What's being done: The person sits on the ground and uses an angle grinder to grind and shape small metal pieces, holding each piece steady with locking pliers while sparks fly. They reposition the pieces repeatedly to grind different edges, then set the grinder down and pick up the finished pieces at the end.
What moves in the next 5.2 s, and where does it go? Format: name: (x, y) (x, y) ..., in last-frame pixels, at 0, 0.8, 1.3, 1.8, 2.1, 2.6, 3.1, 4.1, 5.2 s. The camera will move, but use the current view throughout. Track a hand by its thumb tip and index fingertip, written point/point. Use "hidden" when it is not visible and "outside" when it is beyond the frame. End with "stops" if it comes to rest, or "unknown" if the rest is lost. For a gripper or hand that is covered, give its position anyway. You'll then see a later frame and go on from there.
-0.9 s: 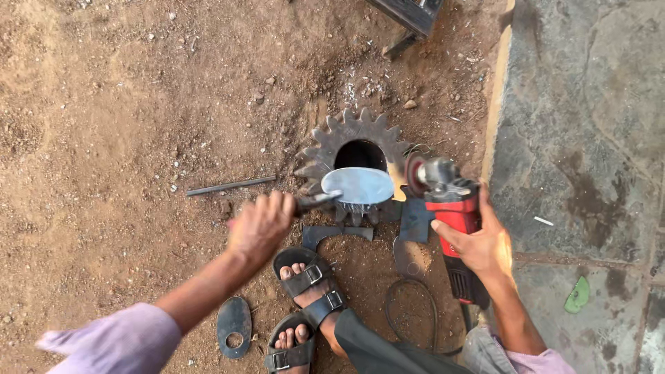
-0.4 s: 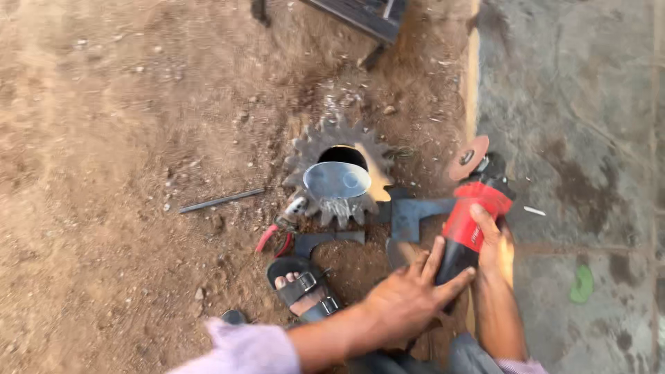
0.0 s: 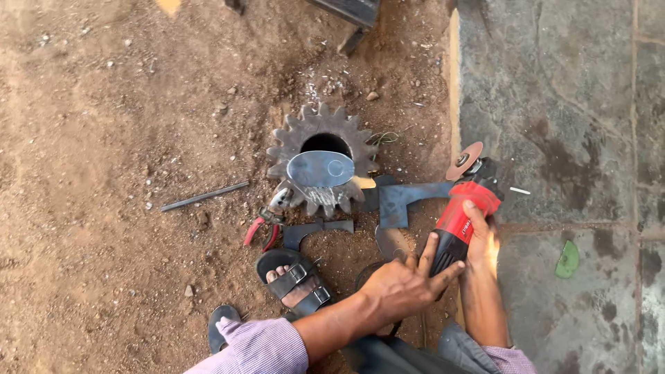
red and black angle grinder: (463, 215) (533, 280) stops
red-handled pliers: (269, 216) (290, 204) (302, 197) (287, 211) (281, 210) (269, 209) (269, 209) (269, 209) (228, 237)
shiny oval metal plate: (320, 169) (329, 157) (339, 170) (333, 176) (345, 191) (341, 187) (341, 187) (341, 187) (284, 177)
brownish oval metal plate: (395, 242) (395, 242) (395, 242) (390, 244) (391, 243) (398, 263) (337, 191) (329, 191) (321, 184)
dark oval metal plate: (375, 193) (375, 193) (375, 193) (375, 193) (375, 193) (375, 193) (384, 175) (430, 176) (344, 187)
left hand: (430, 282)/(461, 262) (335, 187)/(342, 164) (313, 183)/(308, 164) (314, 199)/(307, 181) (322, 196)/(321, 182) (282, 166)/(277, 154) (316, 217)/(324, 159) (272, 207)/(254, 183) (240, 253)/(247, 237)
right hand: (470, 196)/(468, 189) (522, 245)/(540, 247) (434, 218)/(457, 203) (384, 225)/(416, 207) (375, 234)/(414, 214) (389, 247)/(397, 238) (374, 138)/(380, 132) (434, 159)/(441, 155) (317, 215)/(324, 162)

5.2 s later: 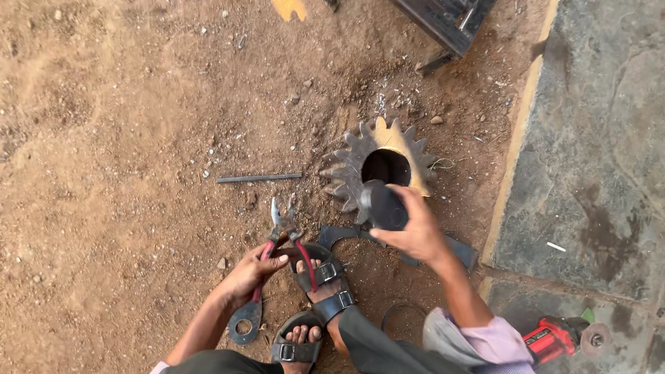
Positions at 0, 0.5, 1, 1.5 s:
red-handled pliers: (283, 234) (293, 203) (421, 310) hidden
shiny oval metal plate: (374, 203) (416, 203) outside hidden
brownish oval metal plate: (382, 206) (411, 220) (636, 281) hidden
dark oval metal plate: (390, 208) (415, 227) (591, 295) hidden
left hand: (294, 253)/(297, 236) (301, 234)/(315, 202) outside/(431, 324) unknown
right hand: (373, 235)/(390, 186) (385, 238)/(401, 200) (624, 304)/(564, 237) unknown

